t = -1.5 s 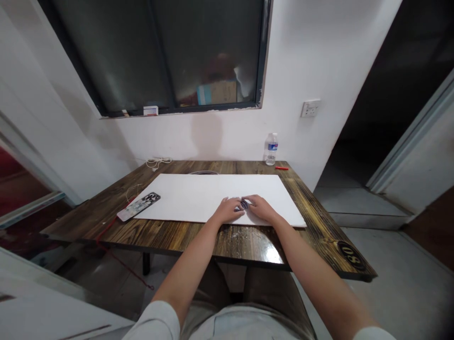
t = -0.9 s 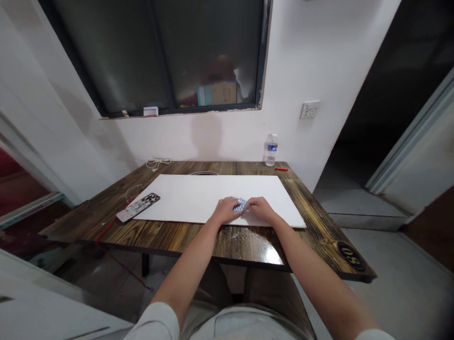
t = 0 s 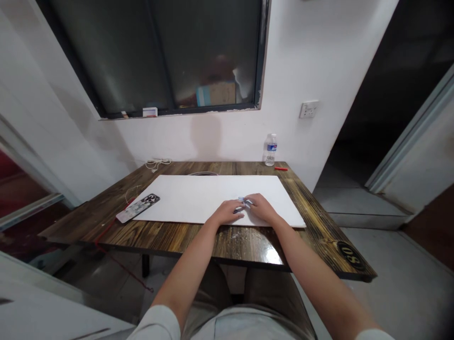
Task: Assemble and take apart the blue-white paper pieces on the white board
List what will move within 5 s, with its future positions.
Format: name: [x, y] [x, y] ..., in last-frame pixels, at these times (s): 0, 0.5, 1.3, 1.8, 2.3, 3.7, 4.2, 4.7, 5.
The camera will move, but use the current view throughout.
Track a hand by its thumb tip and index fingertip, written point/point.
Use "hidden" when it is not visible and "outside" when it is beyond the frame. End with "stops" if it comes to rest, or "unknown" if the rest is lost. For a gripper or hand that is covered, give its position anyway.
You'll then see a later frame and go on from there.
blue-white paper piece: hidden hidden hidden hidden [248, 199] [252, 193] stops
left hand: [244, 216]/[246, 208] [228, 201]/[229, 199] [236, 204]/[236, 203] [242, 211]/[245, 205] [242, 210]/[242, 213] [236, 205]/[236, 203] [239, 208]/[241, 203] stops

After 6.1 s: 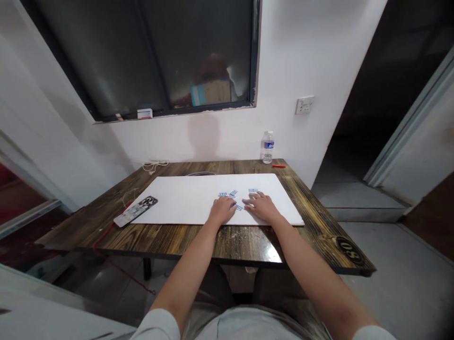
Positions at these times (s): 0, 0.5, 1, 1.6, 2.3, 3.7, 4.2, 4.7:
blue-white paper piece: [253, 190] [253, 190] [253, 190] [253, 190] hidden [259, 191] [262, 193] [265, 194]
blue-white paper piece: [222, 195] [222, 195] [222, 195] [221, 195] [221, 195] [212, 195] stops
left hand: [236, 206]/[236, 204] [237, 206]/[236, 199] [239, 207]/[236, 198] [236, 204]/[230, 197] [238, 206]/[232, 197] [233, 202]/[227, 200] [226, 202]/[226, 205] [236, 208]/[236, 203]
right hand: [247, 206]/[243, 202] [244, 207]/[239, 204] [242, 206]/[239, 199] [259, 198]/[262, 195] [246, 198]/[243, 194] [248, 198]/[248, 191] [247, 197]/[245, 198] [242, 208]/[239, 199]

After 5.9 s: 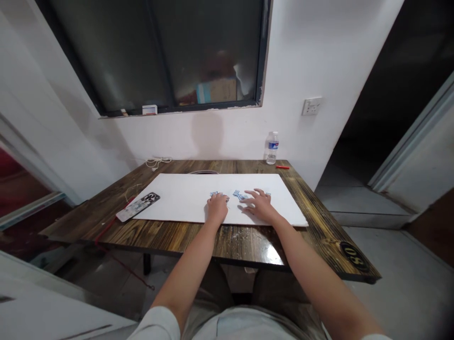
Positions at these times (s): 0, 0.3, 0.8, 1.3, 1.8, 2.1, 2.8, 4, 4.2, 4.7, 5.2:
blue-white paper piece: hidden hidden hidden hidden hidden hidden hidden hidden [253, 204] [260, 211] [260, 211]
left hand: [225, 203]/[229, 199] [232, 202]/[230, 200] [238, 216]/[234, 207] [234, 212]/[225, 206] [238, 211]/[234, 208] [244, 216]/[242, 208] [244, 217]/[241, 208] [235, 213]/[231, 208] [233, 211]/[229, 208] [232, 212]/[226, 205] [232, 212]/[221, 205]
right hand: [245, 207]/[241, 203] [244, 205]/[241, 205] [240, 211]/[237, 212] [243, 208]/[239, 204] [243, 207]/[242, 198] [245, 205]/[245, 199] [245, 208]/[241, 199] [240, 208]/[242, 213] [249, 198]/[249, 202] [263, 199]/[262, 198] [265, 198]/[268, 200]

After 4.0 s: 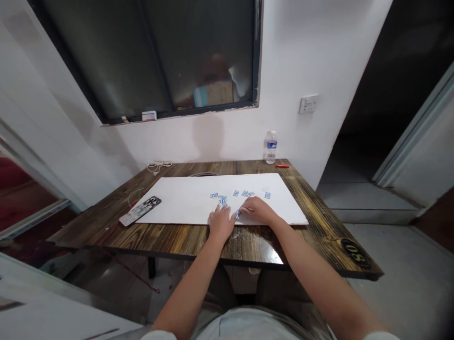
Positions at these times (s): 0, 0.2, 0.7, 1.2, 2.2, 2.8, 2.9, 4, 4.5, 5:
blue-white paper piece: [214, 195] [214, 195] [214, 195] [214, 195] [214, 195] [214, 195] [214, 195] [214, 194] [209, 194] [203, 193]
blue-white paper piece: hidden [253, 205] [260, 211] [260, 211] [260, 211] [260, 211] hidden hidden hidden hidden
left hand: [235, 214]/[232, 209] [233, 212]/[230, 209] [232, 213]/[226, 207] [233, 213]/[221, 206] [238, 218]/[237, 210] [238, 219]/[238, 211] [239, 220]/[238, 211] [210, 191]/[215, 194] [210, 198]/[210, 195] [206, 197]/[205, 194]
right hand: [240, 209]/[242, 214] [249, 199]/[249, 203] [263, 199]/[262, 198] [265, 198]/[269, 200] [265, 196]/[264, 192] [259, 196]/[260, 190] [252, 201]/[251, 197] [249, 204]/[248, 199] stops

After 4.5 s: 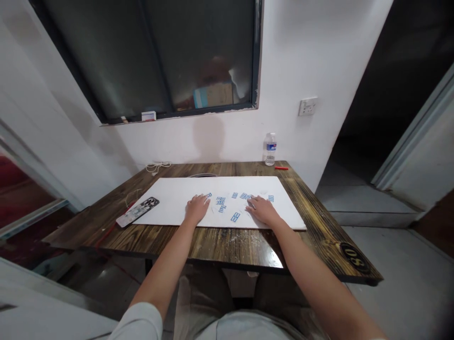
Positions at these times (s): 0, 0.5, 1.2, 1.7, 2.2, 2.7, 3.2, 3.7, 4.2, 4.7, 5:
blue-white paper piece: [207, 195] [201, 195] [205, 197] [213, 201] [214, 202] [213, 204] [213, 204] [213, 205] [206, 199] stops
left hand: [209, 200]/[209, 196] [204, 199]/[204, 195] [204, 199]/[205, 201] [212, 204]/[215, 205] [210, 204]/[213, 201] [213, 205]/[213, 205] [213, 206]/[212, 203] [212, 204]/[211, 204] [201, 197]/[203, 195] [198, 205]/[204, 205] [200, 206]/[204, 207]
right hand: [247, 208]/[247, 201] [247, 208]/[247, 202] [247, 208]/[247, 201] [247, 208]/[247, 201] [247, 208]/[247, 201] [247, 208]/[247, 201] [247, 208]/[247, 201] [248, 208]/[248, 202] [247, 208]/[247, 201] [249, 207]/[247, 202] [261, 192]/[257, 184]

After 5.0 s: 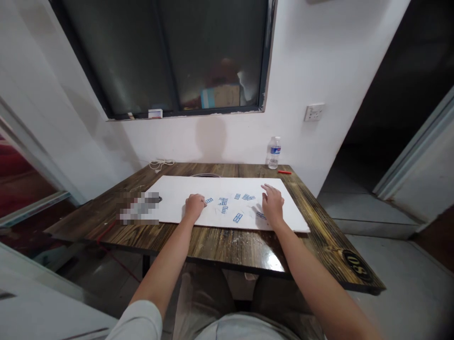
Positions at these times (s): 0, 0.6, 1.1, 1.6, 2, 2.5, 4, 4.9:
left hand: [203, 204]/[207, 206] [213, 200]/[218, 198] [196, 187]/[196, 201] [203, 193]/[204, 192] [204, 194]/[207, 195] [209, 202]/[208, 200] [207, 202]/[207, 204] [208, 198]/[209, 198]
right hand: [265, 194]/[261, 186] [250, 196]/[247, 200] [268, 187]/[267, 204] [252, 205]/[254, 200] [253, 204]/[254, 209] [250, 208]/[253, 210] [240, 218]/[238, 218] [236, 233]/[235, 223]

